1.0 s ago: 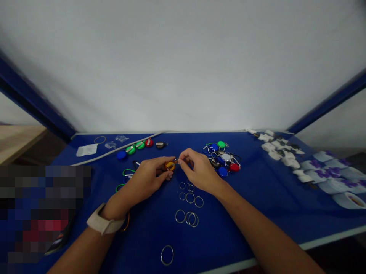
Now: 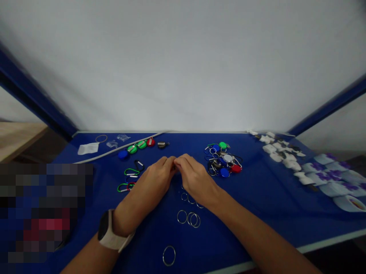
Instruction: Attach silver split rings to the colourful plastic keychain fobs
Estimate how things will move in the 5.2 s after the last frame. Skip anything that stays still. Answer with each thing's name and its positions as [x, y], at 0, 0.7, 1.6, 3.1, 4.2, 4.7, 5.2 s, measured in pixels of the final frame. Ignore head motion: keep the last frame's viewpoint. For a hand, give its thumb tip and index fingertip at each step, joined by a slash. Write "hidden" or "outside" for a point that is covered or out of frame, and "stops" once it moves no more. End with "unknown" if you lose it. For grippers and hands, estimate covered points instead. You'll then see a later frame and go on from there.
orange plastic keychain fob: [172, 166] [171, 165] [173, 164] [170, 162] [149, 153] [151, 155] [154, 157]
left hand: [173, 168]/[177, 168] [173, 168]/[174, 168] [180, 171]/[176, 163] [177, 166]/[171, 161] [152, 143]/[153, 150] [147, 145]/[151, 152] [156, 148]/[162, 152]
right hand: [179, 166]/[171, 168] [177, 166]/[168, 166] [182, 160]/[177, 161] [180, 164]/[176, 168] [168, 180]/[164, 181] [165, 188]/[161, 187] [135, 239]/[126, 230]

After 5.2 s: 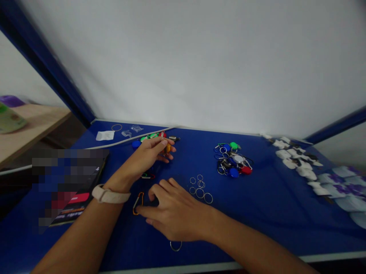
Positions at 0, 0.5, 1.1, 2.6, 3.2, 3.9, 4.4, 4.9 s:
orange plastic keychain fob: [168, 148] [171, 149] [178, 157] [180, 153] [180, 151] [171, 141] [174, 145] [175, 149]
orange carabiner clip: [138, 203] [161, 194] [187, 164] [187, 155] [184, 158] [174, 149] [172, 156] [169, 162]
left hand: [171, 141]/[175, 145] [173, 141]/[176, 144] [192, 161]/[185, 169] [186, 157]/[184, 151] [184, 156]/[181, 150] [175, 146]/[165, 140] [180, 147]/[175, 143] [182, 148]/[178, 144]
right hand: [147, 221]/[139, 212] [162, 194]/[164, 195] [186, 156]/[186, 160] [189, 159]/[190, 160] [185, 161]/[186, 166] [193, 168]/[196, 172] [196, 181]/[195, 181] [199, 185]/[200, 183]

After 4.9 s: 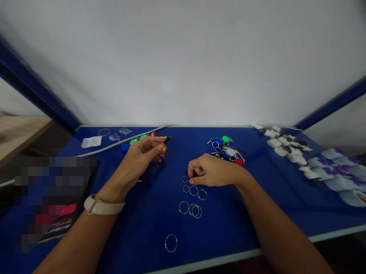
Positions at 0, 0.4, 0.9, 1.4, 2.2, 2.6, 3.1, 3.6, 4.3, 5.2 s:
orange plastic keychain fob: [162, 149] [164, 150] [166, 155] [164, 161] [159, 154] [159, 154] [162, 156] [165, 159] hidden hidden
orange carabiner clip: [158, 162] [156, 166] [153, 173] hidden hidden hidden hidden hidden hidden hidden
medium silver split ring: [193, 190] [193, 188] [189, 181] [177, 162] [174, 156] [174, 156] [177, 159] [175, 164] stops
left hand: [168, 147]/[166, 143] [169, 148]/[166, 144] [171, 155]/[171, 150] [179, 164]/[175, 170] [175, 155]/[172, 160] [175, 155]/[172, 161] [166, 162]/[168, 153] [168, 160]/[169, 163] [170, 160]/[172, 165] [171, 161]/[173, 166]
right hand: [191, 183]/[192, 180] [194, 182]/[192, 184] [191, 178]/[191, 180] [179, 163]/[178, 163] [178, 157]/[174, 160] [178, 157]/[175, 162] [181, 160]/[179, 163] [178, 164]/[177, 167] stops

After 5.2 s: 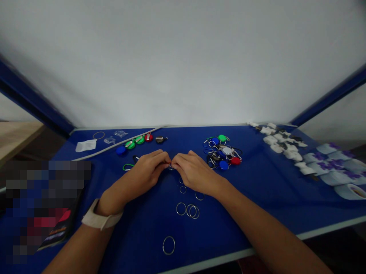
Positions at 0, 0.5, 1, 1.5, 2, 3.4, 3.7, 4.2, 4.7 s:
orange plastic keychain fob: hidden [157, 157] [163, 161] [157, 157] [163, 160] [159, 156] [155, 155] [159, 156] [162, 157]
medium silver split ring: [171, 167] [170, 156] [175, 155] [172, 156] [175, 155] [174, 154] [203, 132] [175, 155] [177, 153]
left hand: [167, 163]/[170, 168] [167, 155]/[168, 157] [172, 161]/[171, 164] [168, 154]/[167, 156] [172, 162]/[171, 164] [168, 157]/[169, 156] [165, 154]/[164, 157] [168, 158]/[170, 163] [171, 160]/[171, 157]
right hand: [175, 165]/[174, 169] [173, 160]/[172, 159] [178, 154]/[175, 155] [172, 157]/[172, 163] [176, 154]/[175, 154] [179, 153]/[175, 154] [206, 132]/[204, 130] [179, 153]/[175, 154] [181, 151]/[178, 152]

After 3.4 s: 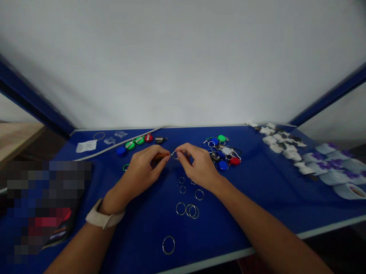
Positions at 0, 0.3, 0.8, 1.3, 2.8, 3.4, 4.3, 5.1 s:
orange plastic keychain fob: [159, 157] [155, 155] [159, 157] [163, 158] [213, 148] stops
medium silver split ring: [174, 155] [203, 133] [175, 156] [177, 153] hidden hidden hidden hidden
black plastic keychain fob: [160, 140] [160, 140] [160, 140] [160, 140] [160, 140] [160, 140] [155, 159] [162, 165]
left hand: [168, 157]/[169, 157] [165, 154]/[165, 157] [169, 158]/[170, 163] [171, 161]/[172, 158] [128, 150]/[129, 150] [151, 153]/[158, 138] [160, 160]/[157, 157] [166, 164]/[169, 163]
right hand: [179, 154]/[175, 155] [206, 132]/[204, 131] [179, 154]/[175, 154] [181, 151]/[178, 152] [179, 159]/[180, 161] [179, 159]/[180, 162] [181, 168]/[184, 170] [180, 205]/[180, 205]

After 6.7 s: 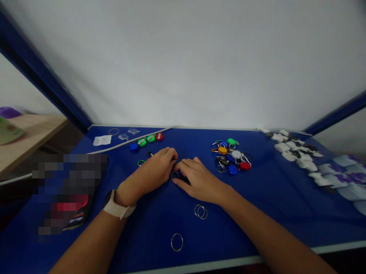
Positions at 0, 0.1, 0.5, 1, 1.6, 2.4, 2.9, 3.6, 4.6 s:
large silver split ring: [175, 176] [176, 176] [179, 170] [182, 162] [181, 158] [183, 156] [183, 162] stops
left hand: [172, 161]/[177, 163] [172, 161]/[177, 162] [175, 159]/[178, 161] [181, 164]/[182, 164] [181, 156]/[180, 160] [181, 157]/[182, 157] [177, 156]/[180, 158] [178, 158]/[180, 163] [177, 160]/[180, 165]
right hand: [174, 180]/[176, 176] [175, 180]/[176, 176] [179, 174]/[183, 174] [183, 165]/[185, 166] [186, 158]/[182, 162] [189, 156]/[186, 161] [189, 160]/[186, 166] stops

